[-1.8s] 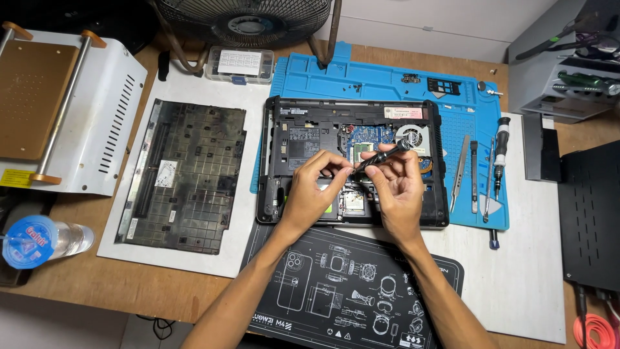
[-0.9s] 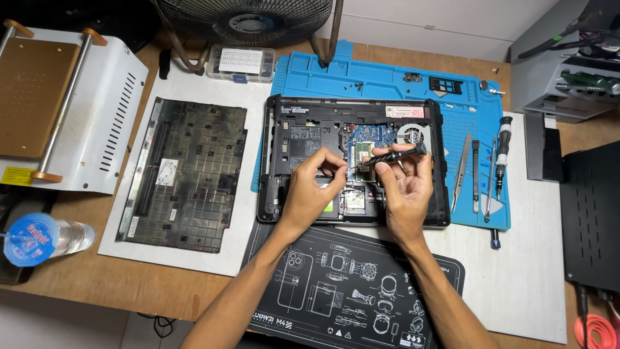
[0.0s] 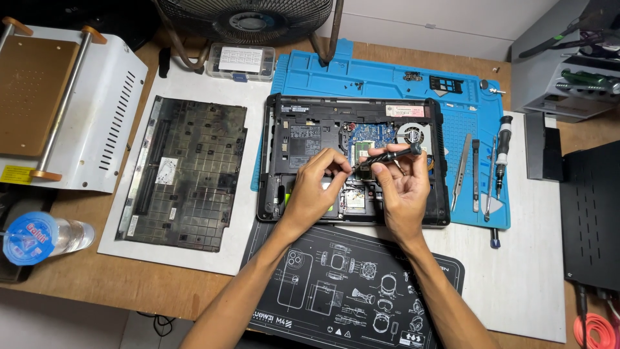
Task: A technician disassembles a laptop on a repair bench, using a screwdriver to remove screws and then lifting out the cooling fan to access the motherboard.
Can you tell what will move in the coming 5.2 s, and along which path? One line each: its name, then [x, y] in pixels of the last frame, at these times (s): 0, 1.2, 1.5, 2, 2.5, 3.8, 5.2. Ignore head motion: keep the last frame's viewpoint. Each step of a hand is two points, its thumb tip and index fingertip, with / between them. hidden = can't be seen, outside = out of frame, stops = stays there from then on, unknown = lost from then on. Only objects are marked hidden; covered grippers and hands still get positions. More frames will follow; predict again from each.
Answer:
black precision screwdriver with silver cap: [388, 156] [363, 166] [351, 171] [352, 173] [348, 169] stops
left hand: [347, 172]/[350, 172] [321, 168]/[340, 155] stops
right hand: [376, 164]/[390, 148] [362, 174]/[388, 154] [348, 178]/[364, 159] [343, 183]/[361, 164] [345, 180]/[355, 156] stops

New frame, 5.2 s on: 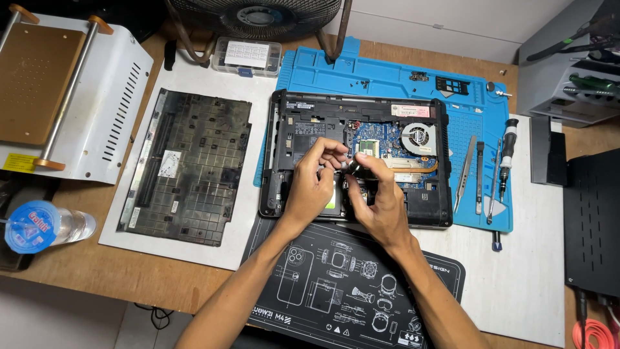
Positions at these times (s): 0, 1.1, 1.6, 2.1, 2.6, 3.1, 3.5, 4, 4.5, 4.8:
black precision screwdriver with silver cap: [353, 168] [354, 166] [352, 167] [352, 170] [352, 173] [362, 163] [382, 159] stops
left hand: [325, 167]/[347, 152] [325, 167]/[346, 151] [325, 168]/[346, 152] [324, 168]/[345, 152] [324, 168]/[345, 153] [328, 166]/[348, 158] [337, 163]/[353, 159] [355, 166]/[361, 159] stops
right hand: [350, 180]/[359, 158] [351, 179]/[360, 154] [348, 179]/[360, 153] [348, 180]/[359, 160] [347, 179]/[359, 164] [355, 175]/[379, 146] [368, 168]/[381, 149] [372, 167]/[385, 152] stops

